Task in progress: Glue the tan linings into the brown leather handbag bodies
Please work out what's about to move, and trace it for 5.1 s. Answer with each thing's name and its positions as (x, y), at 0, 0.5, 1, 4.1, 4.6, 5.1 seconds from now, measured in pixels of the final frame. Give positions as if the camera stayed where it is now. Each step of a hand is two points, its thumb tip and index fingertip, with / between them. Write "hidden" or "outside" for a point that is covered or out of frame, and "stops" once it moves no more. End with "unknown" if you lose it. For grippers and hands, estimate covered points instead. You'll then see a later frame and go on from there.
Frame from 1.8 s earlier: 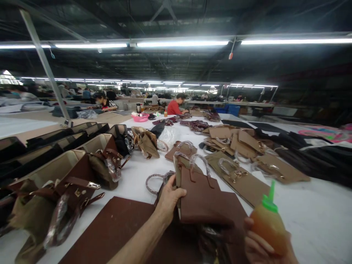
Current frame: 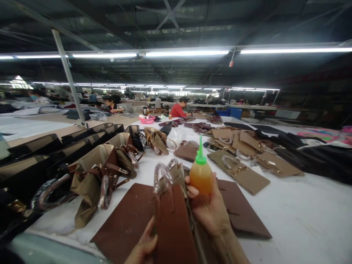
glue squeeze bottle with green nozzle: (201, 176) (199, 183) (200, 190) hidden (209, 184) (214, 198)
brown leather handbag with tan lining: (175, 220) (164, 219) (162, 216) hidden (163, 218) (122, 258)
left hand: (162, 235)/(162, 211) (146, 200)/(147, 186) (160, 224)/(164, 223) unknown
right hand: (210, 172)/(194, 174) (207, 179)/(194, 180) (210, 182)/(189, 184) unknown

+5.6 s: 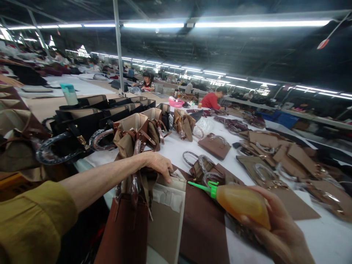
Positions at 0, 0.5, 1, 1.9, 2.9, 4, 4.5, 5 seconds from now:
glue squeeze bottle with green nozzle: (241, 203) (231, 199) (227, 205) (231, 200) (233, 196) (229, 202) (227, 215) (221, 233)
brown leather handbag with tan lining: (144, 219) (143, 220) (143, 219) (145, 220) (152, 217) stops
left hand: (169, 185)/(168, 184) (169, 186)/(167, 185) (168, 187)/(167, 186) (170, 184)/(170, 184) (170, 177)/(172, 175) stops
right hand: (239, 210)/(246, 189) (232, 205)/(238, 186) (227, 213)/(233, 190) (231, 208)/(237, 189) (235, 203)/(240, 184) (231, 207)/(235, 189) (228, 223)/(230, 200) (223, 242)/(223, 214)

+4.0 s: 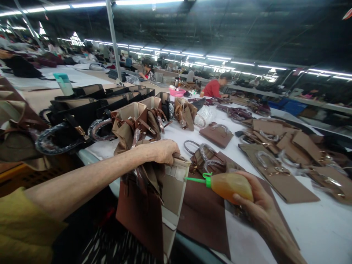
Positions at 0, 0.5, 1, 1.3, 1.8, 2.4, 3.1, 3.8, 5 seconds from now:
glue squeeze bottle with green nozzle: (230, 187) (227, 200) (221, 215) (228, 197) (241, 202) (221, 183) (206, 180) (207, 189) (206, 207)
brown leather handbag with tan lining: (154, 202) (153, 203) (153, 203) (153, 203) (154, 197) (152, 181) (152, 195) (147, 205) (145, 204)
left hand: (169, 162)/(171, 162) (170, 162)/(171, 162) (169, 162)/(171, 163) (167, 162)/(171, 164) (165, 155)/(169, 158) (166, 168)/(177, 159) (159, 173)/(171, 160) (159, 179)/(169, 167) (161, 180)/(170, 169)
right hand: (231, 191)/(236, 175) (229, 207)/(231, 185) (223, 224)/(223, 198) (229, 206)/(233, 185) (247, 204)/(245, 185) (224, 186)/(227, 174) (206, 183)/(210, 172) (207, 189)/(211, 179) (208, 208)/(210, 196)

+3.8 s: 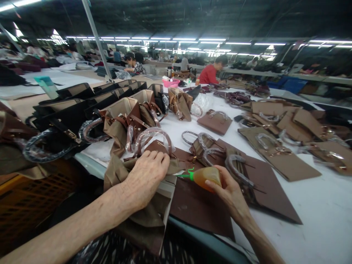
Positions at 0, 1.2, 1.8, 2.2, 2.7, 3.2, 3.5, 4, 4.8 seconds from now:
glue squeeze bottle with green nozzle: (207, 178) (207, 196) (212, 211) (213, 227) (214, 231) (215, 236) (216, 244) (211, 217) (209, 208)
left hand: (156, 175)/(166, 161) (158, 175)/(166, 163) (160, 174)/(166, 165) (158, 175)/(166, 163) (157, 176)/(165, 166) stops
right hand: (207, 179)/(211, 168) (209, 197)/(211, 185) (215, 212)/(213, 197) (216, 228)/(212, 208) (218, 226)/(212, 212) (218, 229)/(210, 217) (219, 236)/(213, 225) (212, 219)/(216, 204) (209, 209)/(215, 196)

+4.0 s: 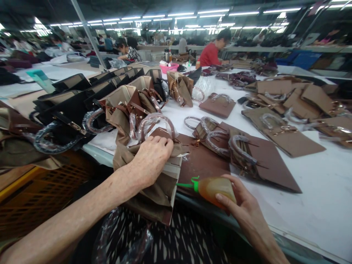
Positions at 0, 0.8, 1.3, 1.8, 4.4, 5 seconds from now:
glue squeeze bottle with green nozzle: (216, 190) (213, 183) (215, 187) (208, 165) (205, 91) (206, 96)
brown leather handbag with tan lining: (150, 180) (149, 179) (149, 181) (150, 178) hidden (175, 165)
right hand: (216, 191)/(220, 179) (214, 184)/(219, 172) (215, 186)/(219, 175) (206, 169)/(214, 158) (221, 83)/(200, 90) (225, 84)/(204, 90)

